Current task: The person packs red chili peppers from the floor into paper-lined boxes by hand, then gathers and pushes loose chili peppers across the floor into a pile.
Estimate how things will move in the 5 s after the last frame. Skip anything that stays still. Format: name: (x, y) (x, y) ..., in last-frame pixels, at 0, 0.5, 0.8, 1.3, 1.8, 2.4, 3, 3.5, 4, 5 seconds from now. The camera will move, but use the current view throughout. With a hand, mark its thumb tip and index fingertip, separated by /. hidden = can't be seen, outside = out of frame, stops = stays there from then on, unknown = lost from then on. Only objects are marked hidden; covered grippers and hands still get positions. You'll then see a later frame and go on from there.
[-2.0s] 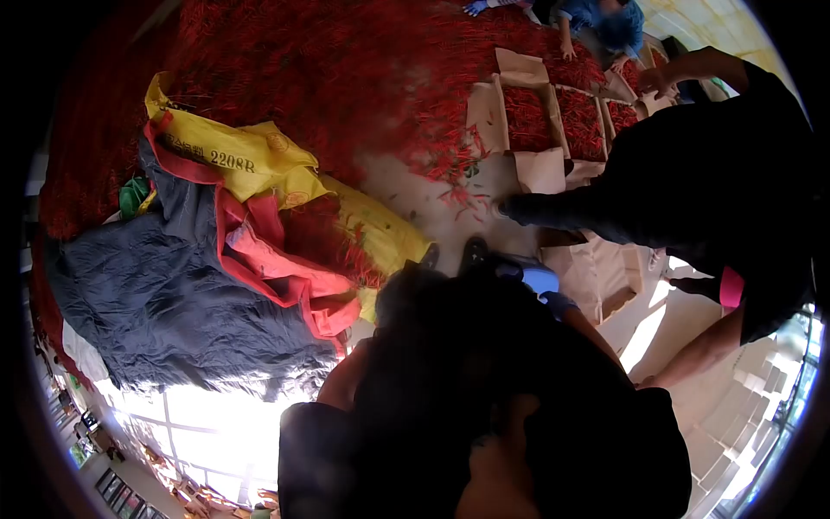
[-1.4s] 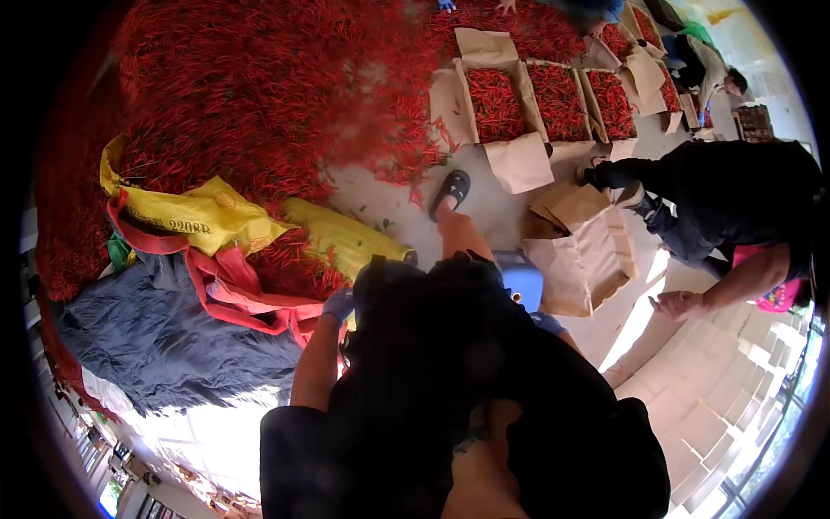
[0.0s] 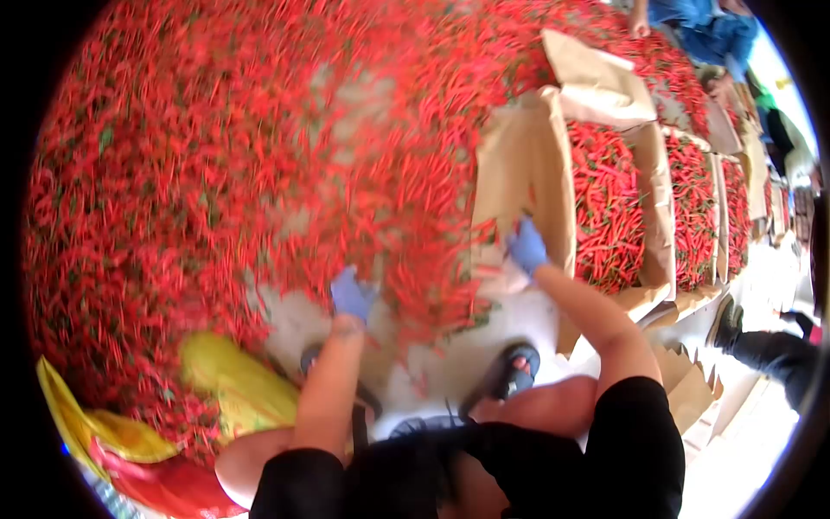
handful of red chili peppers: hidden hidden (401, 269) (391, 272) (366, 299) (420, 296) (434, 253) (488, 273) (640, 250) hidden
few red chili peppers: hidden (488, 210) (488, 193) (487, 214) (479, 238) hidden hidden hidden hidden hidden
left hand: (351, 270)/(352, 269) (397, 301)/(369, 295) (416, 282)/(382, 268) (403, 296)/(402, 259) (374, 313)/(348, 295) (405, 277)/(403, 276) (403, 258)/(414, 242) (482, 257)/(488, 241) (637, 284)/(641, 257) (306, 268)/(294, 244)
right hand: (507, 237)/(515, 221) (490, 222)/(498, 216) (486, 204)/(492, 202) (493, 243)/(486, 245) (490, 252)/(494, 246) (434, 170)/(437, 157) (459, 216)/(443, 215) (494, 233)/(487, 237) (651, 230)/(656, 214) (388, 342)/(383, 327)

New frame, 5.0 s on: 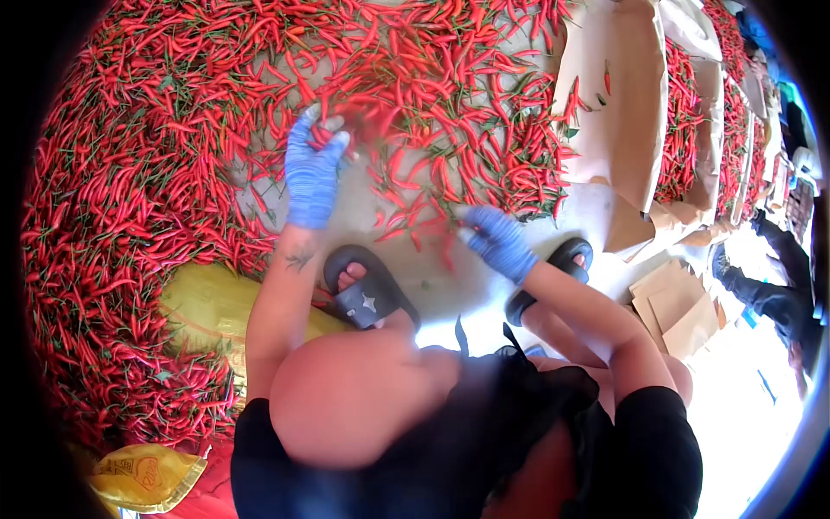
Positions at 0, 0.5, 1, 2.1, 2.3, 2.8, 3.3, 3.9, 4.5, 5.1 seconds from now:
handful of red chili peppers: hidden (396, 109) (399, 134) (722, 154) (714, 149) hidden hidden hidden hidden hidden
handful of red chili peppers: hidden hidden hidden hidden hidden hidden hidden (524, 163) (568, 124) (612, 122)
handful of red chili peppers: hidden hidden hidden hidden hidden hidden hidden hidden (407, 95) (479, 134)
left hand: (346, 142)/(321, 109) (333, 152)/(313, 124) (364, 120)/(365, 117) (729, 151)/(723, 135) (726, 149)/(715, 133) (693, 125)/(682, 99) (541, 104)/(535, 91) (464, 232)/(488, 221) (420, 87)/(423, 56) (508, 120)/(505, 99)
right hand: (462, 238)/(455, 218) (442, 53)/(487, 13) (401, 92)/(405, 88) (760, 159)/(732, 126) (737, 146)/(725, 130) (713, 168)/(709, 157) (677, 154)/(678, 149) (539, 194)/(531, 135) (565, 145)/(551, 121) (614, 124)/(599, 100)

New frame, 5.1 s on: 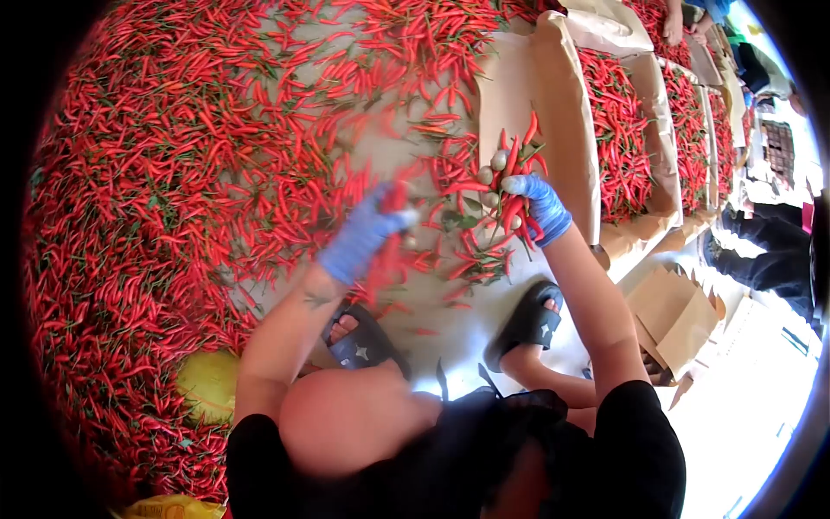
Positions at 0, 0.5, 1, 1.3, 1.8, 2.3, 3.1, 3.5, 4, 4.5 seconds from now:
handful of red chili peppers: (392, 231) (415, 244) (399, 260) (394, 255) (413, 253) (418, 241) hidden hidden hidden hidden
handful of red chili peppers: hidden hidden hidden hidden hidden hidden hidden hidden (330, 207) (261, 217)
left hand: (412, 214)/(412, 191) (439, 235)/(439, 224) (385, 230)/(402, 216) (382, 221)/(395, 206) (406, 221)/(421, 205) (427, 202)/(436, 197) (402, 262)/(400, 240) (428, 324)/(435, 312) (264, 225)/(245, 216) (241, 222)/(244, 199)
right hand: (512, 186)/(498, 164) (515, 157)/(512, 143) (638, 155)/(649, 126) (474, 222)/(469, 201) (425, 250)/(427, 246) (482, 226)/(484, 227) (537, 241)/(527, 215) (465, 200)/(477, 175) (401, 163)/(403, 146) (250, 190)/(255, 175)

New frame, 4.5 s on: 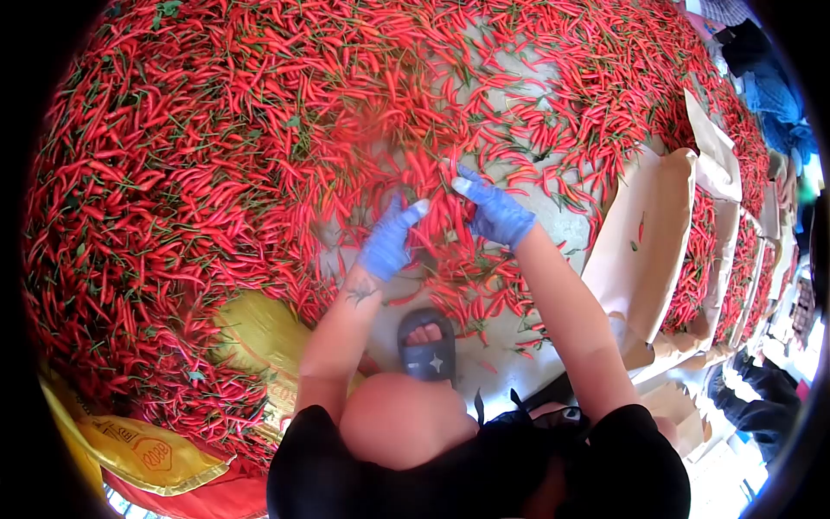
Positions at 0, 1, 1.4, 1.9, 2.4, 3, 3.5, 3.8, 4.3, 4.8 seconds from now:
handful of red chili peppers: (438, 208) (631, 246) (656, 261) (670, 263) (732, 296) hidden hidden hidden hidden hidden
left hand: (426, 202)/(422, 181) (661, 222)/(650, 206) (668, 250)/(666, 226) (657, 241)/(662, 222) (742, 315)/(737, 280) (528, 266)/(523, 250) (538, 238)/(540, 233) (539, 242)/(542, 230) (544, 226)/(551, 196) (512, 155)/(519, 152)
right hand: (456, 181)/(445, 166) (632, 224)/(637, 180) (661, 249)/(664, 209) (677, 280)/(680, 253) (733, 286)/(738, 271) (570, 283)/(571, 273) (584, 253)/(579, 245) (576, 292)/(568, 278) (575, 234)/(577, 217) (609, 238)/(603, 215)

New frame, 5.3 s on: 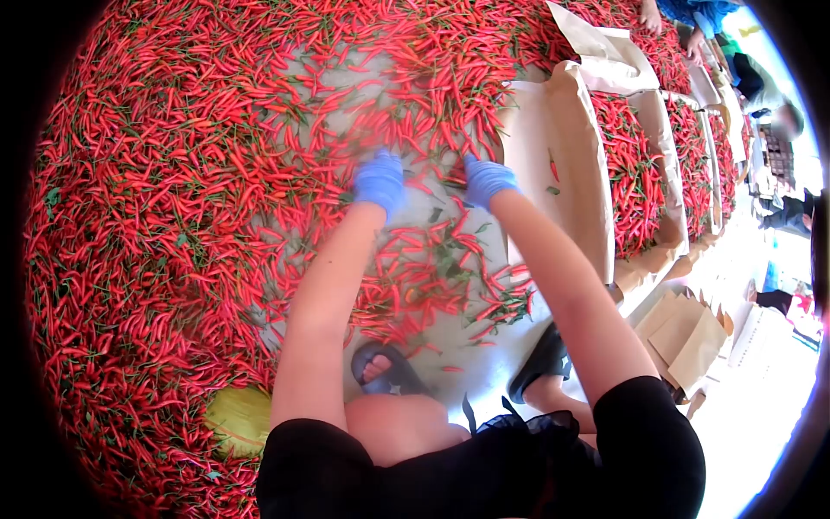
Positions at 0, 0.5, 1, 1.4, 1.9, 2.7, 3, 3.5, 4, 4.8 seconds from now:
few red chili peppers: (472, 158) (640, 162) hidden hidden hidden hidden hidden hidden hidden hidden
few red chili peppers: hidden hidden hidden hidden (522, 275) (535, 299) (512, 327) (518, 313) (676, 198) hidden
left hand: (394, 183)/(389, 162) (367, 112)/(366, 116) (620, 138)/(586, 102) (450, 313)/(453, 295) (496, 290)/(499, 283) (500, 287)/(500, 279) (484, 282)/(477, 273) (481, 337)/(479, 335) (468, 330)/(464, 320) (328, 333)/(326, 325)
right hand: (470, 190)/(472, 164) (622, 167)/(620, 164) (531, 221)/(537, 203) (544, 169)/(548, 166) (537, 292)/(533, 264) (532, 315)/(540, 307) (517, 337)/(522, 328) (524, 323)/(528, 316) (676, 206)/(689, 189) (494, 297)/(493, 287)

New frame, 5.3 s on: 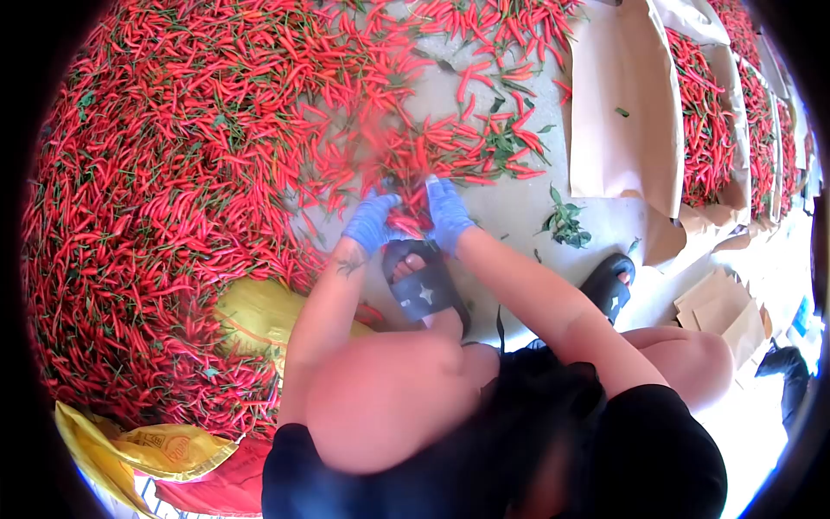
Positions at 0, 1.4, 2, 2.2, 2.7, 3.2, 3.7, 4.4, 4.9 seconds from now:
left hand: (395, 195)/(391, 182) (687, 144)/(689, 138) (673, 170)/(668, 168) (670, 207)/(666, 204) (468, 216)/(472, 209) (475, 302)/(505, 295) (382, 111)/(386, 93) (381, 152)/(389, 138) (358, 140)/(363, 122)
right hand: (428, 180)/(422, 174) (716, 135)/(712, 130) (704, 134)/(702, 132) (740, 132)/(735, 129) (593, 216)/(583, 169) (620, 156)/(615, 138) (527, 170)/(537, 140) (518, 96)/(532, 83) (366, 71)/(369, 46)

